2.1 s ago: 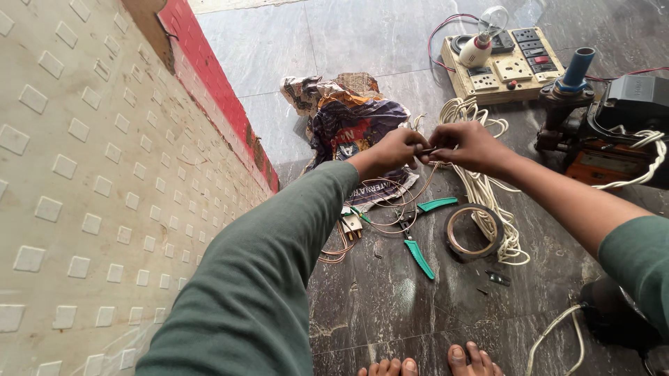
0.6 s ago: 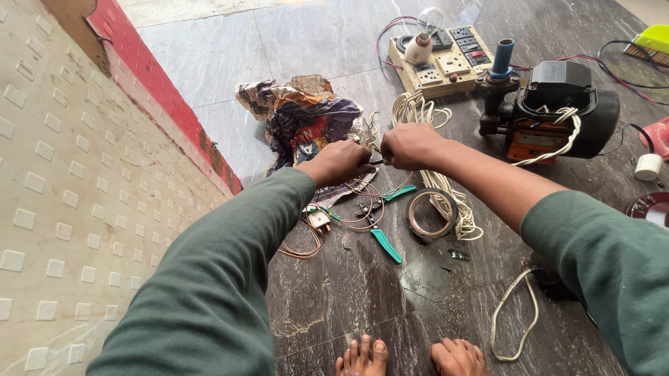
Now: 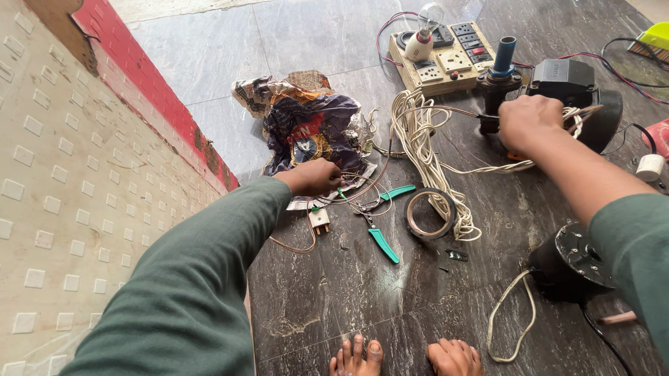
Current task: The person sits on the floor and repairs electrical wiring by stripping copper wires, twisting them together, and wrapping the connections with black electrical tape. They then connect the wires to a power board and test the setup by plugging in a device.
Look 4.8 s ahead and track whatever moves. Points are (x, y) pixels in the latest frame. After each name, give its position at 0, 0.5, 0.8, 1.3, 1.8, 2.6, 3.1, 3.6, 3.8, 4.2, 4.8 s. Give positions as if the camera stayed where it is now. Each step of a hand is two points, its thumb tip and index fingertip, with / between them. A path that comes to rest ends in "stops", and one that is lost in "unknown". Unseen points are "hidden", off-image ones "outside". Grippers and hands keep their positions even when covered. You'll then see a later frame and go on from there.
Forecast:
thin copper wire with white plug: (353, 196) (359, 187) (348, 174) (354, 181) (355, 177) (360, 185) (360, 191) (360, 190) (371, 193) (359, 190) (353, 189)
left hand: (346, 182)/(333, 187) (359, 182)/(347, 182) (350, 139)/(341, 144) (359, 166)/(354, 118) (339, 142)/(363, 110) (368, 165)/(389, 149) (373, 144)/(377, 131) (371, 155)/(363, 157) (382, 156)/(369, 163) (364, 144)/(354, 155) (364, 137)/(363, 143)
right hand: (510, 134)/(513, 126) (487, 106)/(498, 106) (470, 83)/(479, 107) (457, 103)/(486, 126) (467, 174)/(477, 176) (403, 141)/(408, 136) (388, 148)/(398, 148) (382, 157)/(393, 158) (396, 154)/(401, 149) (374, 136)/(383, 143) (376, 127)/(382, 134)

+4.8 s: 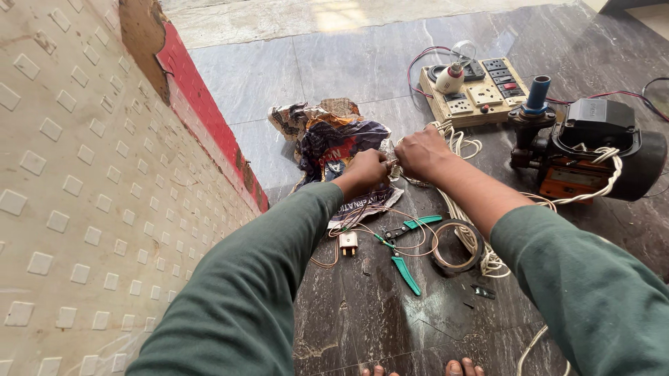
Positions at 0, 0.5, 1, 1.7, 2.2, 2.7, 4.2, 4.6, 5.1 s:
thin copper wire with white plug: (376, 214) (378, 212) (387, 226) (385, 219) (391, 217) (384, 218) (376, 229) (372, 224) (342, 241)
small piece of black tape: hidden hidden (407, 180) (406, 169) hidden hidden (369, 187) (309, 167) (257, 162)
left hand: (390, 164)/(388, 170) (381, 171)/(387, 178) (399, 190)/(412, 184) (398, 178)/(399, 184) (386, 185)/(386, 188) (379, 194)/(373, 194) (368, 198)/(361, 198) (352, 213)/(352, 212) (347, 205)/(349, 198)
right hand: (403, 155)/(408, 162) (409, 175)/(404, 167) (417, 176)/(420, 174) (418, 162)/(419, 163) (407, 178)/(407, 176) (394, 192)/(396, 188) (384, 191)/(381, 192) (312, 170)/(308, 164) (257, 160)/(254, 161)

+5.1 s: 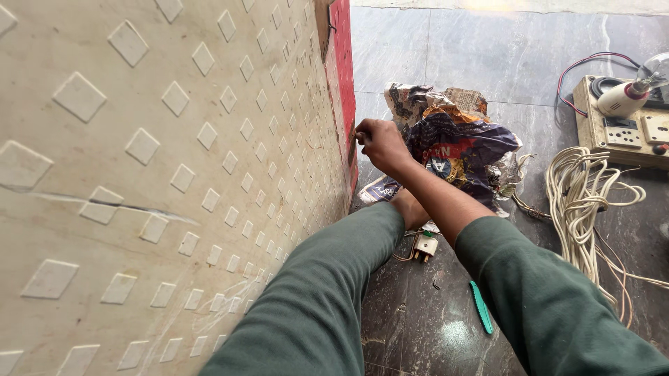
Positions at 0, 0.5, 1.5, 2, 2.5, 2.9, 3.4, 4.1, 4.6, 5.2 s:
thin copper wire with white plug: (416, 240) (415, 238) (429, 229) (428, 219) (428, 205) (456, 205) (466, 213) (452, 203) (442, 209) (478, 212)
left hand: (434, 207)/(438, 200) (440, 204)/(446, 192) (426, 190)/(417, 190) (394, 170)/(380, 173) (391, 129)/(378, 135) (516, 140)/(501, 108) (521, 167)/(536, 165) (426, 94)/(415, 87) (443, 112)/(434, 112) (568, 167)/(568, 150)
right hand: (360, 134)/(357, 133) (362, 132)/(359, 135) (448, 199)/(447, 211) (494, 217)/(496, 217) (650, 211)/(647, 212) (547, 177)/(551, 174) (535, 181)/(539, 177) (602, 158)/(601, 160) (600, 202)/(599, 207) (577, 176)/(567, 152)

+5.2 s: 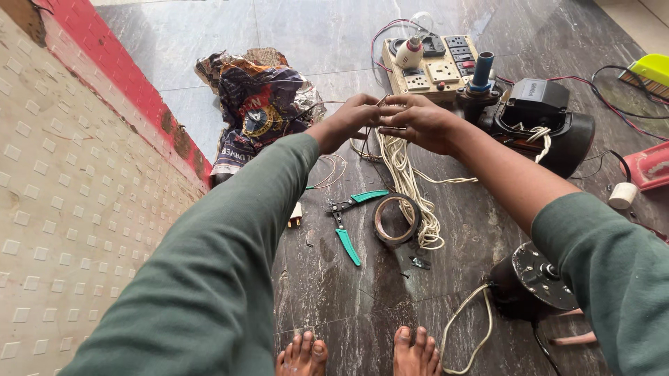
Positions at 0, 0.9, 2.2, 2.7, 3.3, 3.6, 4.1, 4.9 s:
thin copper wire with white plug: (326, 170) (364, 147) (297, 131) stops
power board with bulb and sockets: (433, 67) (433, 67) (439, 71) (429, 74) (350, 104) (345, 110) (353, 120) (366, 161)
bundle of white cable: (402, 175) (383, 135) (454, 214) (455, 206) (456, 214) (453, 211) (454, 209) (462, 238)
left hand: (384, 115)/(383, 102) (290, 166)/(287, 159) (419, 133)/(426, 111) (408, 122)/(421, 110) (313, 123)/(315, 116) (336, 125)/(321, 107) (349, 149)/(336, 118) (341, 179)/(352, 142)
right hand: (388, 120)/(380, 104) (360, 162)/(355, 141) (410, 220)/(415, 215) (418, 213)/(419, 213) (417, 169)/(419, 171) (414, 142)/(419, 147) (385, 155)/(411, 135) (420, 205)/(424, 204)

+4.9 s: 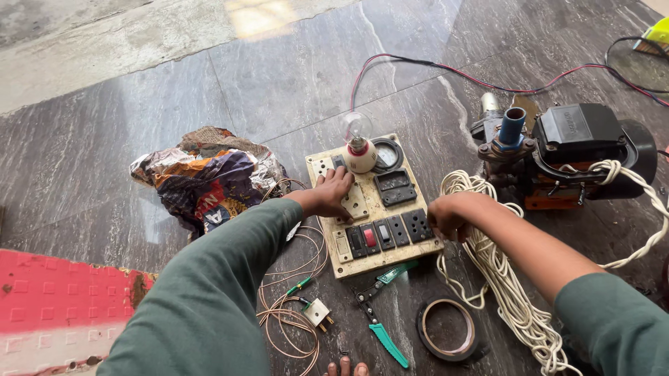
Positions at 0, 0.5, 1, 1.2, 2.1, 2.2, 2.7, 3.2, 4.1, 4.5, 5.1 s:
black rectangular socket module: (395, 188) (389, 194) (388, 195) (388, 195) (391, 192) (391, 191) (391, 182) (390, 170) (384, 170) (387, 181) (392, 194)
bundle of white cable: (497, 266) (495, 253) (500, 253) (497, 254) (493, 261) (493, 259) (502, 272) (499, 267) (499, 265) stops
left hand: (348, 223)/(349, 179) (373, 177)/(350, 142) (376, 174)/(358, 143) (370, 177)/(355, 140) (389, 213)/(377, 171) (389, 211)/(378, 170) (387, 202)/(379, 164) (384, 183)/(377, 158) (369, 157)/(353, 167) (381, 174)/(359, 167) (376, 217)/(381, 164)
right hand: (440, 234)/(443, 230) (387, 216)/(402, 177) (389, 219)/(403, 182) (388, 218)/(402, 181) (399, 210)/(395, 172) (400, 209)/(397, 173) (398, 202)/(392, 165) (397, 184)/(394, 157) (395, 166)/(400, 154) (404, 160)/(408, 151) (406, 182)/(403, 164)

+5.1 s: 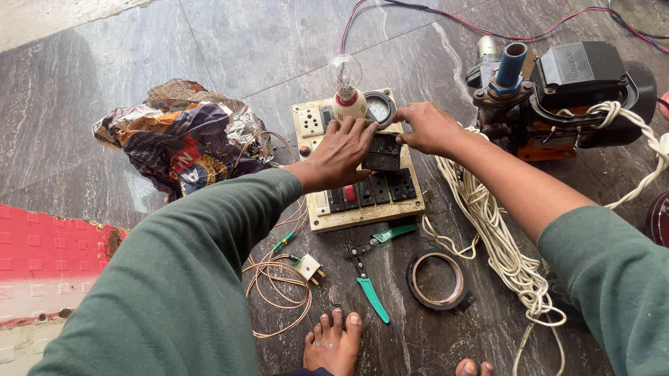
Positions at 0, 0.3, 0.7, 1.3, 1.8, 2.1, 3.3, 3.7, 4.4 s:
black rectangular socket module: (383, 153) (383, 152) (384, 146) (361, 134) (360, 136) (354, 132) (378, 143) stops
left hand: (367, 176)/(371, 120) (368, 179)/(375, 124) (382, 166)/(376, 114) (360, 121)/(347, 138) (355, 119)/(340, 132) (342, 117)/(322, 116) (366, 158)/(391, 120) (374, 160)/(407, 141) (362, 156)/(394, 128)
right hand: (397, 139)/(394, 120) (402, 153)/(388, 128) (407, 140)/(402, 122) (422, 134)/(419, 119) (438, 142)/(436, 126) (432, 144)/(434, 126) (431, 149)/(433, 133) (434, 150)/(434, 135) (440, 148)/(436, 134)

